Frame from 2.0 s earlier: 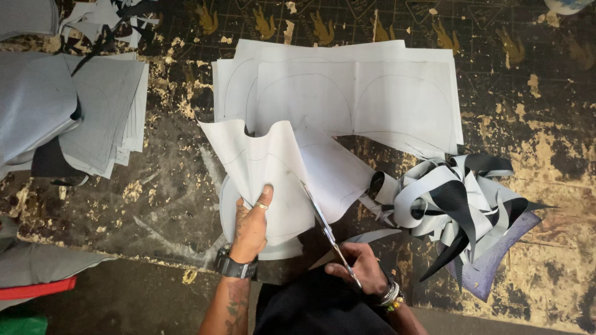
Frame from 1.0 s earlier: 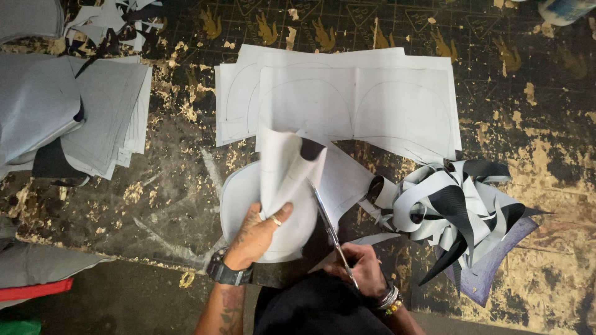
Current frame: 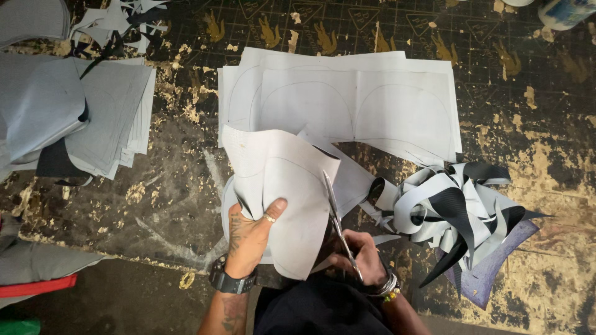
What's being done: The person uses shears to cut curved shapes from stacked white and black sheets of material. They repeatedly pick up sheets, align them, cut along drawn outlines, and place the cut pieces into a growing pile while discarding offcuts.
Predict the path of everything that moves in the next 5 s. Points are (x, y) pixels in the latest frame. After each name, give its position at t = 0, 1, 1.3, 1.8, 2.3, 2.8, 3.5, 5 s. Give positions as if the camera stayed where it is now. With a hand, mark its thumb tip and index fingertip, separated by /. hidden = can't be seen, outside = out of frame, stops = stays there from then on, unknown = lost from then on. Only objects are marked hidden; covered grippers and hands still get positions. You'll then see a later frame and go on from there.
white sheet with black backing, rounded outline: (284, 191) (289, 203) (291, 204) (294, 206) (286, 187) (288, 191) (291, 185) (286, 205)
left hand: (283, 203)/(281, 192) (286, 214)/(287, 203) (289, 220)/(291, 208) (292, 230)/(286, 223) (268, 206)/(264, 185) (265, 211)/(261, 192) (262, 200)/(249, 196) (270, 214)/(262, 203)
right hand: (328, 258)/(336, 255) (343, 263)/(355, 262) (342, 260)/(358, 261) (342, 262)/(355, 261) (344, 266)/(357, 268) (342, 267)/(348, 253) (349, 270)/(350, 251) (337, 258)/(356, 258)

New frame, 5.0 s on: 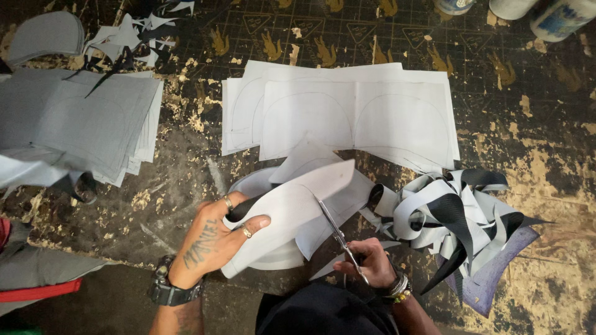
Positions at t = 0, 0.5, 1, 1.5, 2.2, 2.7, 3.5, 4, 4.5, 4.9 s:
white sheet with black backing, rounded outline: (284, 212) (277, 232) (276, 239) (283, 206) (286, 216) (289, 216) (282, 214) (287, 226) (286, 230) (287, 232)
left hand: (268, 220)/(260, 211) (273, 230)/(267, 221) (272, 246)/(264, 231) (245, 197)/(252, 193) (240, 198)/(245, 202) (241, 195)/(246, 199) (242, 195)/(241, 193) (255, 200)/(254, 201) (257, 201)/(254, 201) (260, 205)/(256, 203)
right hand: (336, 267)/(354, 266) (336, 269)/(351, 268) (339, 271)/(348, 267) (340, 278)/(343, 271) (336, 278)/(328, 262) (338, 278)/(328, 258) (337, 279)/(350, 273) (336, 281)/(345, 273) (334, 278)/(343, 270) (334, 277)/(342, 271)

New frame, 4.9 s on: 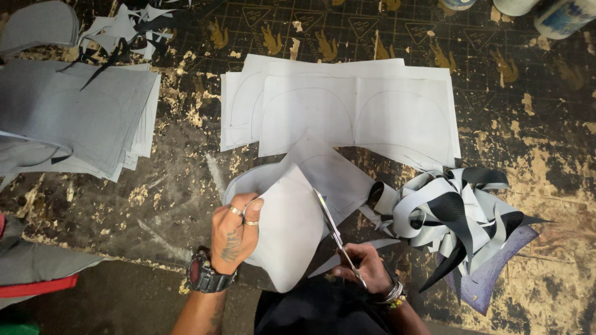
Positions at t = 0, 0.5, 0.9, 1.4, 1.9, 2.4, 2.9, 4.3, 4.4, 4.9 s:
metal shears: (337, 238) (337, 238) (335, 239) (334, 237) (336, 237) (414, 256) (387, 267) (374, 279) (377, 281) (384, 282)
white sheet with black backing, rounded outline: (287, 228) (287, 233) (286, 241) (287, 253) (288, 259) (266, 216) (285, 224) (317, 209) (318, 213) (332, 216)
left hand: (260, 200)/(256, 199) (259, 199)/(258, 196) (262, 200)/(262, 201) (274, 210)/(272, 210) (279, 217)/(277, 219) (238, 246)/(241, 248) (256, 260)/(240, 253) (348, 229)/(338, 211) (350, 232)/(341, 214) (361, 253)/(340, 219)
right hand: (333, 272)/(341, 267) (335, 276)/(340, 262) (333, 275)/(342, 267) (330, 273)/(346, 264) (330, 267)/(339, 264) (395, 280)/(404, 289) (382, 300)/(391, 307) (357, 310)/(369, 313) (359, 310)/(374, 317) (362, 310)/(369, 313)

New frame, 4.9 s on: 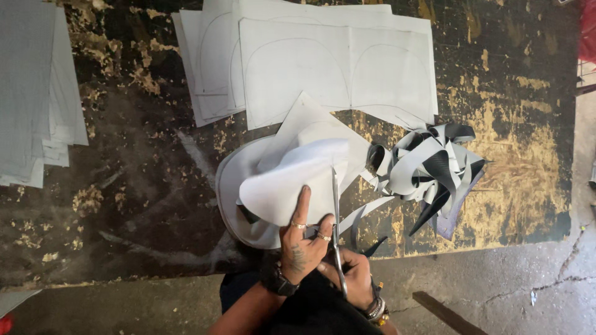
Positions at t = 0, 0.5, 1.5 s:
metal shears: (336, 234) (332, 253) (328, 253)
white sheet with black backing, rounded outline: (291, 184) (289, 199) hidden
left hand: (330, 221)/(304, 188) (250, 194)/(248, 167) (275, 210)/(231, 169)
right hand: (320, 267)/(326, 267) (328, 284)/(344, 282) (319, 281)/(338, 278)

